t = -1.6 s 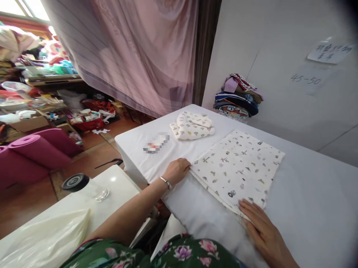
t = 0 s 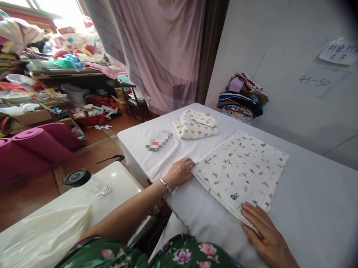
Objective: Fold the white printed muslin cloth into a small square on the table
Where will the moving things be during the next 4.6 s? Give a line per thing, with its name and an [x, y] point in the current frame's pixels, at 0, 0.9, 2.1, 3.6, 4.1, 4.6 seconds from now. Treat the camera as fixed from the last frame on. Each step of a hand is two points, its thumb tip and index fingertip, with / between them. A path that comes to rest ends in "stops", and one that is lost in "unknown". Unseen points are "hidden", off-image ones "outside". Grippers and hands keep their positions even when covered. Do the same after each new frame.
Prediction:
left hand: [190, 173]/[196, 167] [195, 165]/[199, 164] [199, 171]/[202, 169] [195, 173]/[202, 171] [196, 173]/[201, 174] [217, 193]/[222, 186]
right hand: [246, 227]/[241, 213] [251, 223]/[245, 211] [254, 214]/[251, 206] [258, 212]/[254, 199] [261, 224]/[249, 210] [262, 222]/[255, 208]

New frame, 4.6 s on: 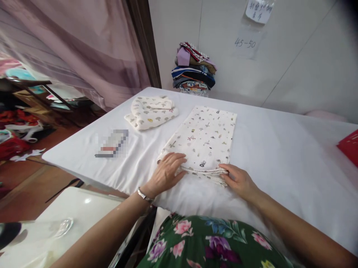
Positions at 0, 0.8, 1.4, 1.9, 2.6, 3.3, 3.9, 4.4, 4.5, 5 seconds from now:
left hand: [185, 170]/[187, 162] [216, 171]/[216, 169] [219, 172]/[216, 175] [221, 174]/[220, 175] [219, 171]/[219, 176] [224, 172]/[222, 175] stops
right hand: [224, 175]/[218, 167] [229, 179]/[225, 179] [232, 179]/[226, 179] [232, 179]/[225, 178] [227, 177]/[227, 177] [229, 178]/[227, 176] [231, 174]/[228, 172] [231, 175]/[229, 176] stops

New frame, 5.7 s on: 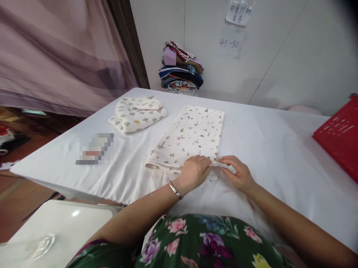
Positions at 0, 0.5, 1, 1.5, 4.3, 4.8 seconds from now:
white printed muslin cloth: [191, 138] [191, 138] [191, 138] [191, 138] [189, 146] [189, 146]
left hand: [211, 167]/[209, 167] [210, 166]/[208, 168] [209, 161]/[207, 163] [210, 161]/[208, 163] [156, 163]/[158, 162] [156, 163]/[161, 161]
right hand: [223, 169]/[220, 164] [222, 177]/[215, 175] [220, 174]/[213, 172] [223, 167]/[216, 166] [211, 131]/[211, 121] [212, 134]/[212, 123]

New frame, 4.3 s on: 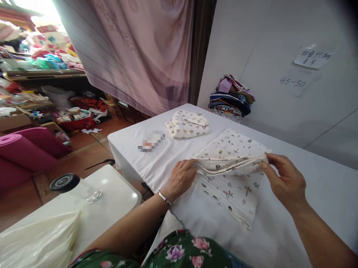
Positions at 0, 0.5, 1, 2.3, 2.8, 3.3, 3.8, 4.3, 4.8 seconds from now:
left hand: [195, 172]/[196, 172] [194, 172]/[198, 172] [193, 175]/[198, 176] [207, 181]/[213, 179] [216, 179]/[217, 182] [217, 179]/[221, 181] [219, 176]/[220, 179] [220, 175]/[219, 178] [219, 185]/[219, 187]
right hand: [263, 165]/[266, 155] [263, 168]/[266, 156] [266, 172]/[267, 160] [262, 177]/[260, 166] [267, 180]/[265, 170] [269, 187]/[264, 181] [266, 188]/[263, 181] [262, 191]/[254, 178] [259, 207]/[251, 200]

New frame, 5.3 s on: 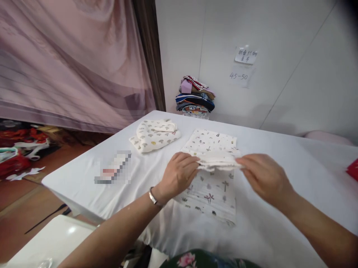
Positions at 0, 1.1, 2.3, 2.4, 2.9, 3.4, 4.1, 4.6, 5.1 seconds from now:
white printed muslin cloth: [211, 168] [202, 167] [206, 170] stops
left hand: [198, 170]/[199, 170] [193, 200]/[195, 204] [188, 201]/[191, 202] [189, 201]/[192, 204] [185, 201]/[189, 201] [187, 201]/[189, 201] [190, 205]/[191, 198] [189, 199]/[192, 194] [194, 209]/[195, 208]
right hand: [241, 173]/[231, 168] [231, 215]/[228, 220] [234, 211]/[231, 218] [233, 212]/[230, 219] [219, 208]/[213, 210] [218, 208]/[214, 212] [219, 206]/[212, 208] [217, 207]/[207, 201] [220, 206]/[210, 204]

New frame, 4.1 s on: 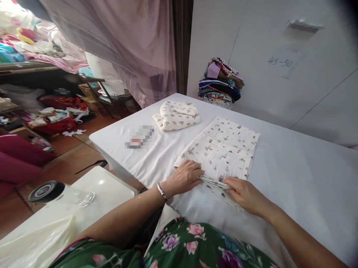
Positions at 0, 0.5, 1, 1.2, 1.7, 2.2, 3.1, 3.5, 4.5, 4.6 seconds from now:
left hand: [203, 181]/[204, 175] [203, 176]/[205, 172] [207, 184]/[206, 184] [205, 181]/[205, 181] [201, 177]/[200, 179] [202, 180]/[201, 182] [204, 180]/[202, 180] stops
right hand: [230, 188]/[222, 189] [228, 189]/[219, 183] [231, 189]/[221, 185] [231, 190]/[221, 186] [230, 193]/[220, 188] [228, 193]/[221, 192] [221, 198]/[213, 183] [209, 181]/[211, 185] [206, 189]/[209, 189] [207, 188]/[209, 188]

